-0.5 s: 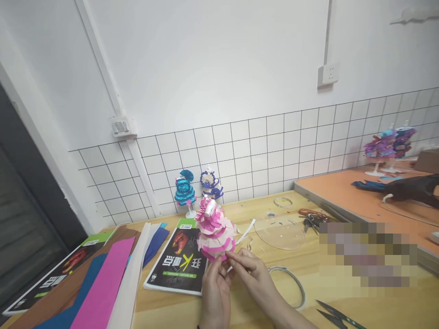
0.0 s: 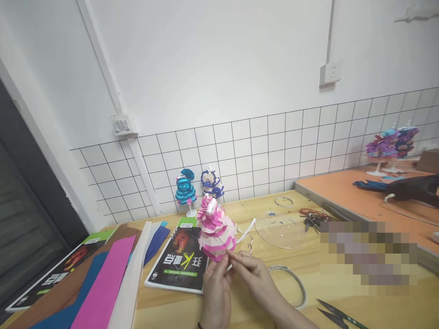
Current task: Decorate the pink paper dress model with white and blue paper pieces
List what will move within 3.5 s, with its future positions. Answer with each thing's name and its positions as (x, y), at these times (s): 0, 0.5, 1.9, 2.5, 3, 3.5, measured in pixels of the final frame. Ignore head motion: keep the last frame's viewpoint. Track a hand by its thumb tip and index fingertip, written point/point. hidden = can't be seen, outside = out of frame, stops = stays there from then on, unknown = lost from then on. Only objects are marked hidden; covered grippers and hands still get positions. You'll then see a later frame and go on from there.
left hand: (228, 255)/(228, 251) (228, 255)/(228, 253) (225, 257)/(223, 257) (244, 267)/(239, 273) unknown
right hand: (231, 260)/(223, 254) (234, 253)/(231, 251) (281, 270)/(283, 273) (276, 255)/(281, 267) (239, 237)/(239, 241) (260, 215)/(256, 217)

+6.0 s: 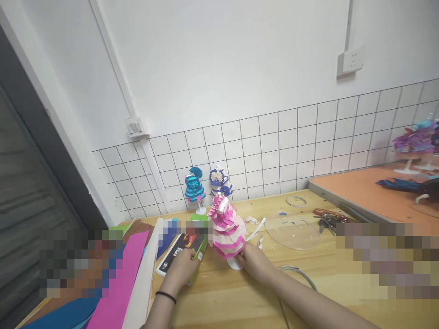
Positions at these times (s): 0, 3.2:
white crepe paper sheet: (145, 274) (163, 295)
left hand: (197, 256)/(198, 267) (169, 273)/(170, 266)

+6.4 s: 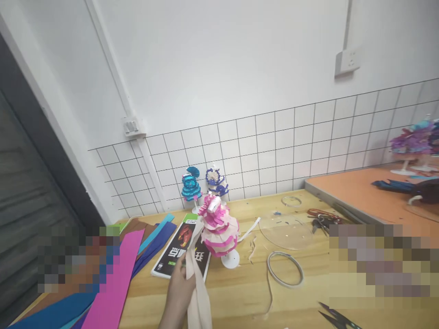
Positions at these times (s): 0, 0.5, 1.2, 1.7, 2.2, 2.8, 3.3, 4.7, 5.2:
white crepe paper sheet: (196, 283) (198, 291) (195, 300) (192, 319) (185, 314) (188, 318) (185, 315) outside outside
left hand: (199, 272)/(188, 252) (177, 264)/(164, 253) (150, 285)/(148, 281) (140, 305)/(134, 327) (126, 309)/(122, 325) (121, 298)/(121, 284) (100, 308)/(103, 298) (167, 316)/(170, 307) (164, 303)/(178, 297)

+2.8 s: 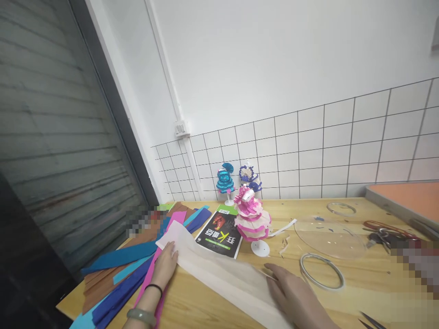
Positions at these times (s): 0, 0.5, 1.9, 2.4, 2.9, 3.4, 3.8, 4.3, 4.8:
white crepe paper sheet: (222, 279) (219, 276) (220, 291) (220, 291) stops
left hand: (174, 251)/(174, 242) (163, 252)/(164, 248) (206, 270)/(208, 266) (204, 262)/(214, 262) (202, 264)/(205, 270) (202, 267)/(203, 271) (193, 264)/(196, 267) (182, 262)/(187, 265) (176, 260)/(182, 259)
right hand: (272, 279)/(265, 268) (274, 275)/(267, 268) (271, 295)/(264, 286) (273, 295)/(267, 305) (267, 303)/(270, 317) (273, 302)/(274, 318) stops

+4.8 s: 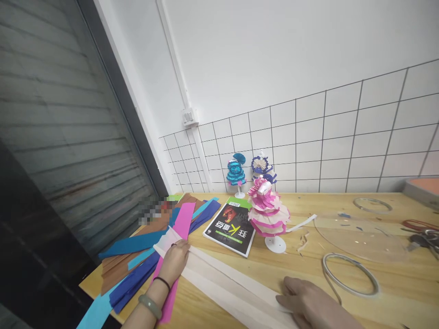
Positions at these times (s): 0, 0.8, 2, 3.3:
white crepe paper sheet: (231, 288) (230, 288) (229, 289) (222, 281)
left hand: (186, 250)/(192, 249) (180, 249)/(180, 246) (187, 245)/(175, 238) (209, 249)/(194, 236)
right hand: (291, 304)/(296, 322) (291, 303)/(294, 320) (283, 305)/(291, 318) (260, 326)/(255, 292)

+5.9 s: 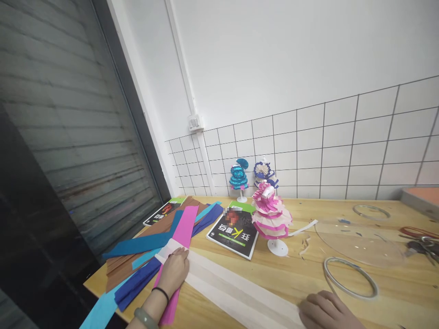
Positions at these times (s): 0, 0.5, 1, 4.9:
white crepe paper sheet: (232, 292) (233, 293) (231, 292) (240, 302)
left hand: (185, 258)/(189, 253) (196, 253)/(180, 244) (199, 256)/(181, 243) (202, 266)/(208, 252)

